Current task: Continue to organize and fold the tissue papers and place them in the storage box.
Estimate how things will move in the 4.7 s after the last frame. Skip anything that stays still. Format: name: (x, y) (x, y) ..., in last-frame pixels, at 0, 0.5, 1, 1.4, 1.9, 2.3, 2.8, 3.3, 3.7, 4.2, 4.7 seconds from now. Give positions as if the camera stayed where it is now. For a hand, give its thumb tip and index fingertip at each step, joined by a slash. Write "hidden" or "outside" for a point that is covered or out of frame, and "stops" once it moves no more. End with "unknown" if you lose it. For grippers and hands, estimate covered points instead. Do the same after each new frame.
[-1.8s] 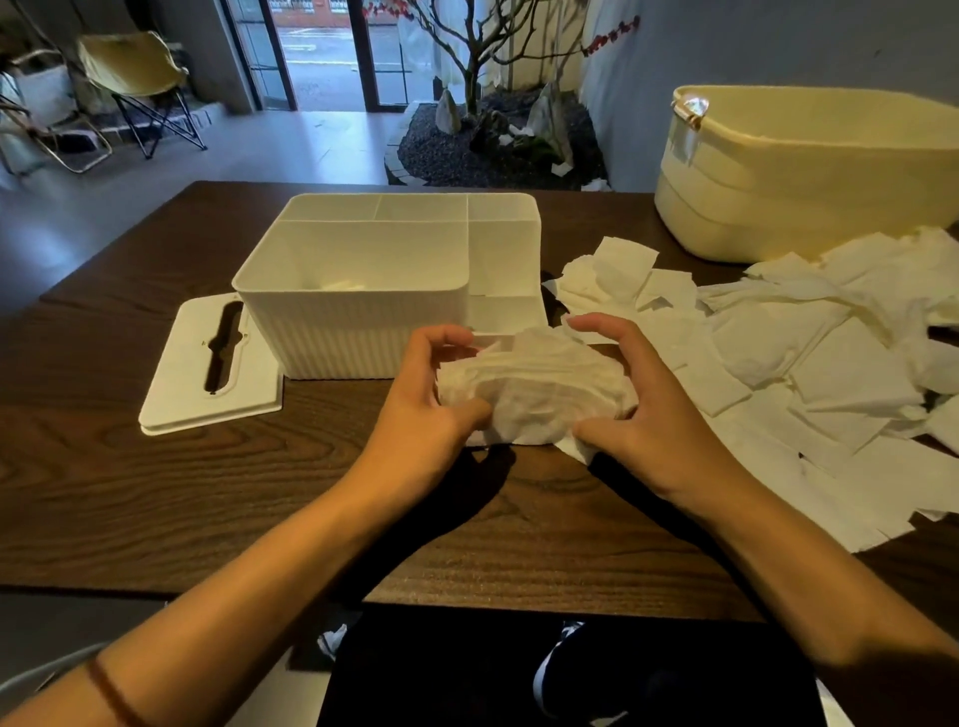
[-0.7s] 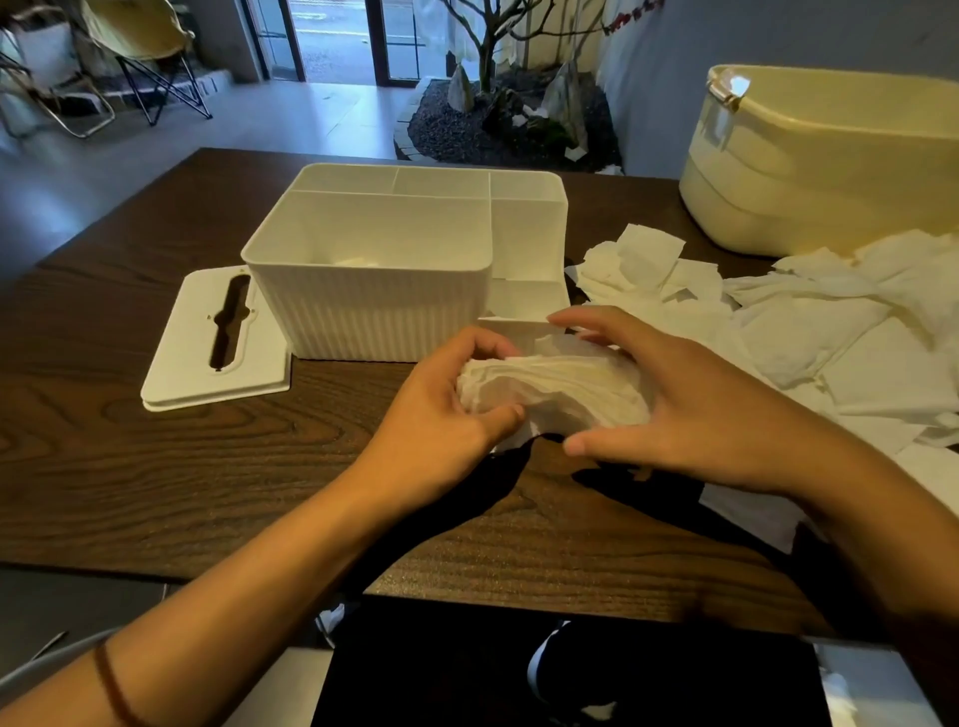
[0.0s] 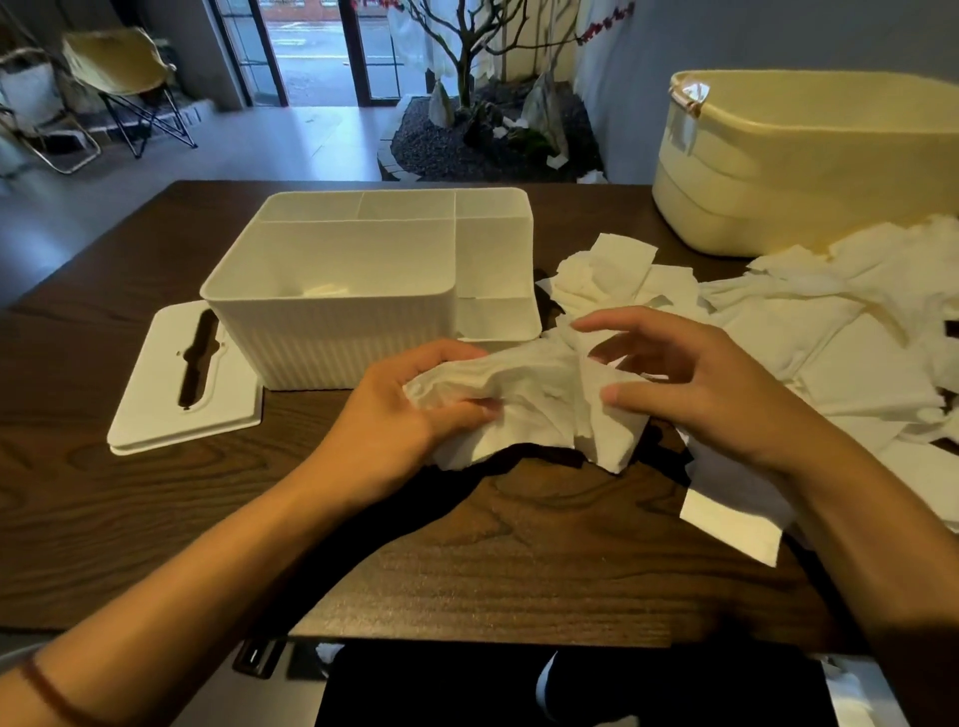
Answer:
stack of white tissues: (527, 402) (515, 414) (528, 437) (526, 442) (521, 427) (520, 421) (505, 393) (411, 201) (372, 161) (327, 264) (326, 297)
left hand: (501, 409)/(502, 374) (498, 436)/(498, 396) (522, 455)/(509, 418) (513, 447)/(499, 427) (513, 442)/(500, 358) (506, 443)/(498, 395) (485, 410)/(499, 375) (382, 243)/(393, 223) (238, 169)/(247, 169) (270, 241)/(268, 194) (264, 244)/(267, 200)
right hand: (593, 392)/(568, 331) (592, 358)/(546, 315) (534, 373)/(518, 364) (526, 408)/(524, 387) (547, 388)/(539, 395) (523, 463)/(515, 380) (545, 380)/(537, 351) (435, 227)/(425, 223) (392, 164)/(371, 130) (345, 260)/(340, 266) (337, 303)/(355, 308)

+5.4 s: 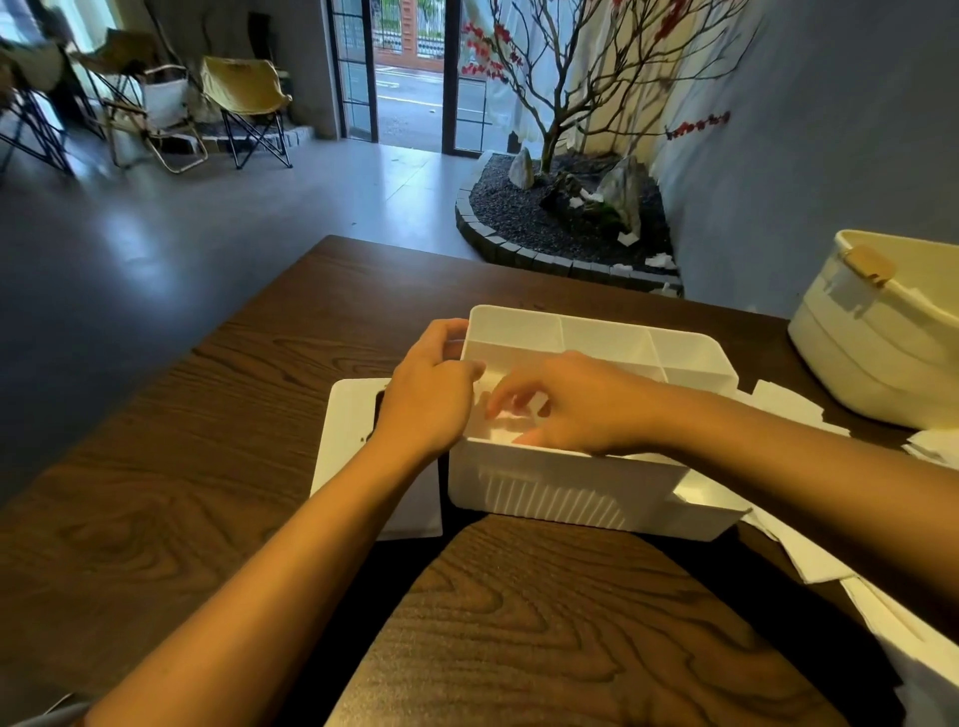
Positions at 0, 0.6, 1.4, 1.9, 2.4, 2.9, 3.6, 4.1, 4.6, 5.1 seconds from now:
bundle of white tissues: (802, 441) (802, 441) (802, 441) (814, 460) (799, 455) (849, 436) (872, 440) (875, 449) (863, 458) (857, 433)
left hand: (466, 354)/(472, 316) (470, 352)/(475, 319) (857, 512)/(826, 453) (833, 509)/(799, 472) (771, 440)/(755, 422) (819, 449)/(806, 390) (828, 441)/(811, 404) (836, 470)/(843, 424) (824, 437)/(830, 426) (831, 452)/(812, 421)
right hand: (503, 442)/(481, 422) (525, 390)/(513, 376) (883, 508)/(857, 490) (863, 481)/(844, 460) (800, 456)/(791, 425) (830, 454)/(905, 374) (863, 434)/(880, 402) (879, 428)/(876, 402) (910, 405)/(885, 381) (870, 435)/(873, 419)

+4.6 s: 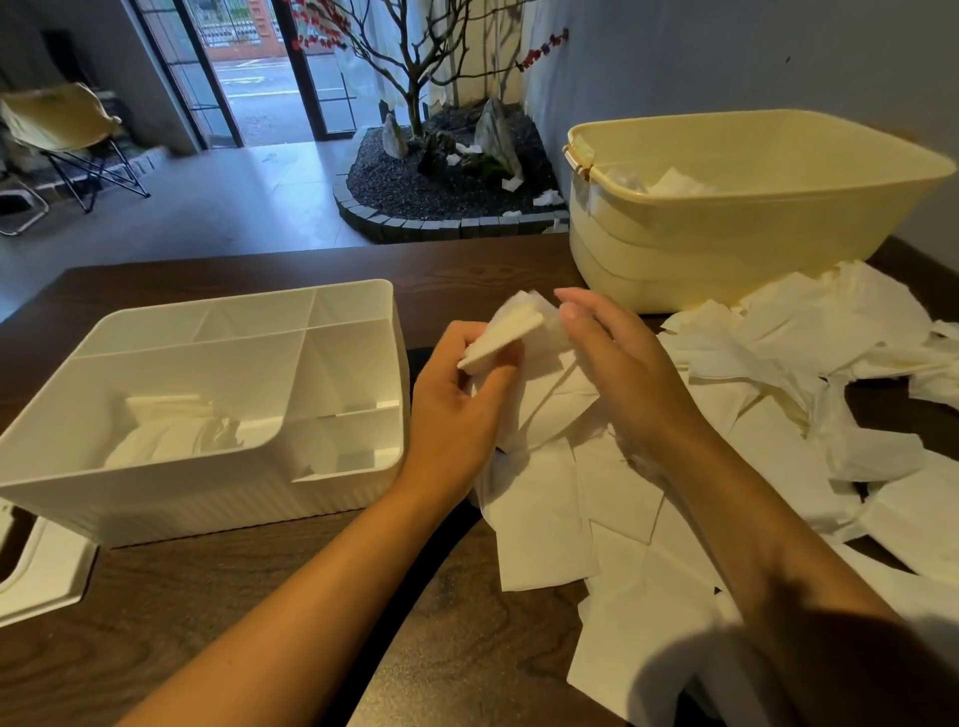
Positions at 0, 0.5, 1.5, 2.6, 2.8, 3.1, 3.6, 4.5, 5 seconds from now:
bundle of white tissues: (532, 367) (529, 343) (548, 352) (359, 524) (359, 533) (360, 525) (411, 531) (435, 428) (435, 418)
folded white tissue: hidden hidden hidden (536, 430) (536, 430) (536, 430) (543, 404) (556, 360) (557, 385)
left hand: (509, 354)/(511, 341) (526, 368)/(516, 338) (534, 361)/(534, 334) (306, 507)/(291, 442) (332, 533)/(315, 484) (333, 524)/(316, 479) (428, 541)/(421, 499) (420, 404)/(436, 391) (447, 427)/(460, 398)
right hand: (564, 298)/(552, 279) (546, 340)/(544, 323) (566, 365)/(551, 299) (413, 487)/(381, 445) (396, 530)/(385, 473) (405, 518)/(384, 462) (456, 514)/(398, 427) (549, 372)/(542, 353) (540, 367)/(548, 345)

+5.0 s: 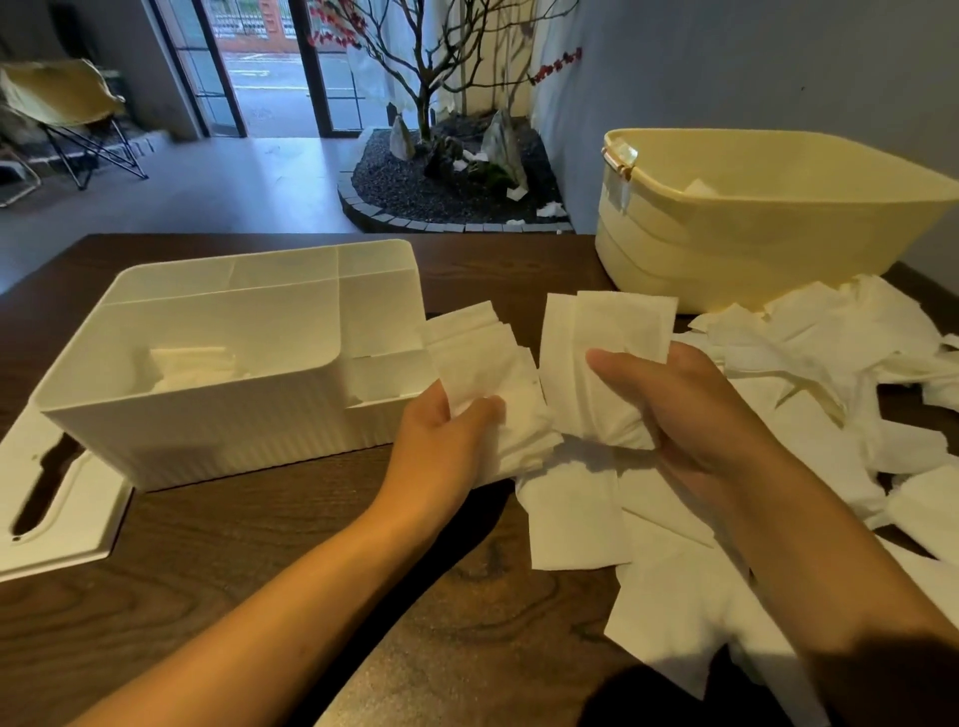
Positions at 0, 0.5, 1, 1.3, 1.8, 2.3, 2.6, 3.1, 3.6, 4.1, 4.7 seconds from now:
bundle of white tissues: (489, 390) (504, 410) (506, 414) (505, 421) (486, 397) (481, 400) (484, 382) (472, 375) (479, 384) (523, 428) (533, 475)
folded white tissue: (604, 367) (550, 421) (524, 420) (510, 428) hidden hidden hidden hidden hidden hidden hidden
creased white tissue: (575, 513) (575, 513) (575, 513) (575, 513) (575, 513) (586, 456) (594, 448) (587, 449) (581, 460) (542, 450) (553, 467)
left hand: (497, 401)/(512, 373) (493, 375)/(538, 385) (509, 414)/(527, 376) (529, 427)/(535, 383) (506, 413)/(508, 372) (491, 403)/(489, 349) (488, 388)/(481, 351) (470, 374)/(478, 350) (474, 379)/(486, 350) (518, 397)/(564, 414) (543, 493)/(540, 427)
right hand: (595, 346)/(597, 328) (547, 369)/(547, 350) (550, 373)/(552, 398) (529, 374)/(542, 373) (557, 501)/(527, 423) (578, 440)/(568, 399) (608, 434)/(605, 415) (588, 409)/(575, 392) (588, 439)/(568, 408) (544, 425)/(550, 393) (535, 459)/(525, 374)

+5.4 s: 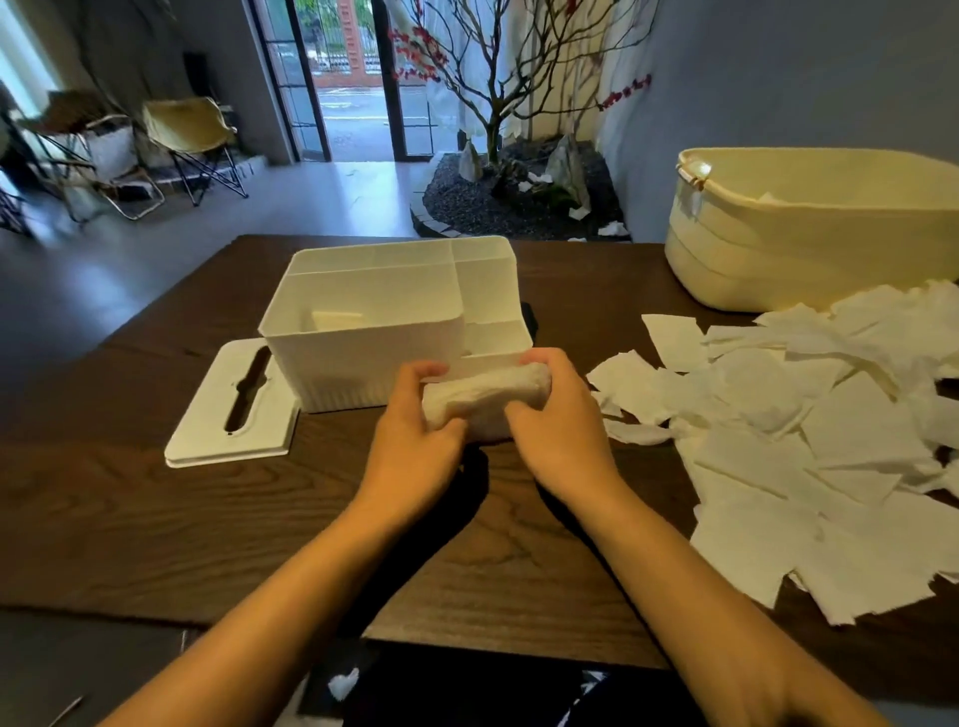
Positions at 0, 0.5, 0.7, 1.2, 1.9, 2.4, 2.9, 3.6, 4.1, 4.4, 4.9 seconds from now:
bundle of white tissues: (485, 399) (478, 402) (481, 397) (477, 426) (483, 408) (478, 415) (482, 417) (492, 426) (491, 434) (489, 437) (478, 468)
creased white tissue: hidden hidden hidden hidden hidden hidden hidden (521, 376) (537, 377) (562, 361) (545, 398)
left hand: (453, 423)/(455, 369) (468, 398)/(467, 372) (476, 403)/(479, 375) (465, 432)/(473, 415) (476, 419)/(474, 375) (492, 409)/(477, 389) (489, 394)/(485, 380) (488, 402)/(479, 377) (474, 416)/(470, 375) (456, 420)/(453, 391) (554, 438)/(562, 377)
right hand: (515, 400)/(511, 350) (520, 400)/(512, 343) (508, 382)/(504, 333) (500, 408)/(491, 393) (519, 410)/(507, 352) (540, 350)/(532, 348) (523, 355)/(519, 354) (539, 338)/(532, 342) (576, 325)/(570, 341) (574, 336)/(580, 331) (565, 353)/(552, 356)

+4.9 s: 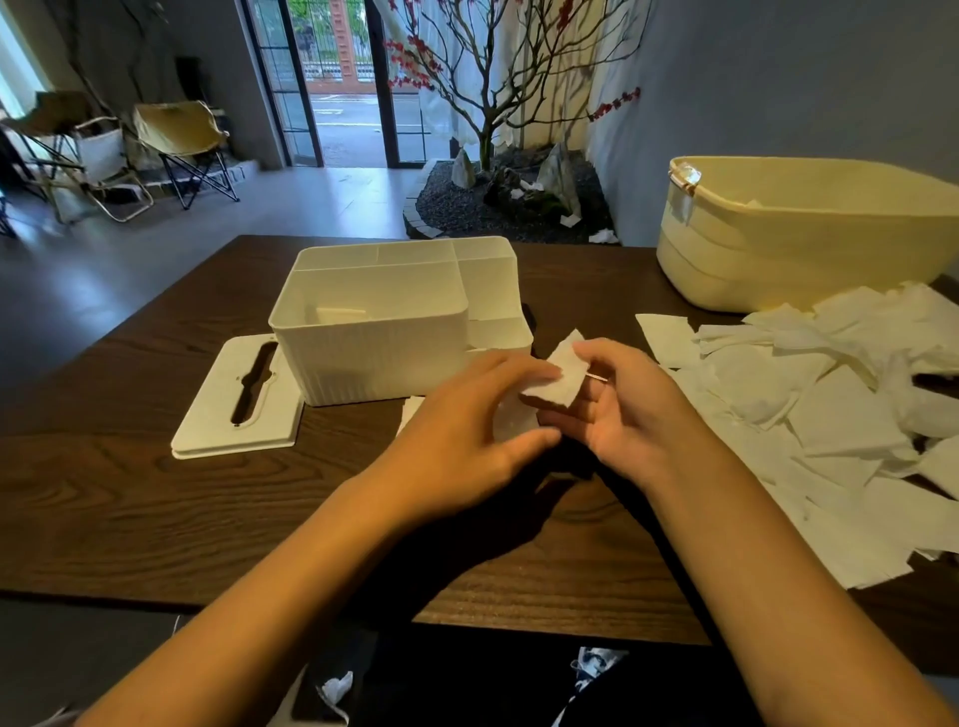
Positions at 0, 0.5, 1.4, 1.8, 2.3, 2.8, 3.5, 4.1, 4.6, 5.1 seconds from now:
creased white tissue: (547, 390) (507, 374) (522, 387) (508, 383) (516, 400) (516, 403) (514, 400) (501, 396) stops
left hand: (556, 427)/(563, 369) (477, 338)/(507, 351) (525, 358)/(535, 351) (497, 336)/(512, 341) (505, 347)/(529, 354) (505, 354)/(527, 357) (500, 370)/(514, 359) (500, 364)/(517, 371) (486, 363)/(495, 337) (467, 390)/(482, 333)
right hand: (565, 347)/(552, 350) (542, 345)/(533, 348) (539, 334)/(552, 341) (538, 342)/(542, 359) (550, 340)/(543, 353) (545, 362)/(538, 369) (528, 360)/(527, 356) (503, 392)/(507, 383) (530, 378)/(551, 329) (537, 371)/(535, 347)

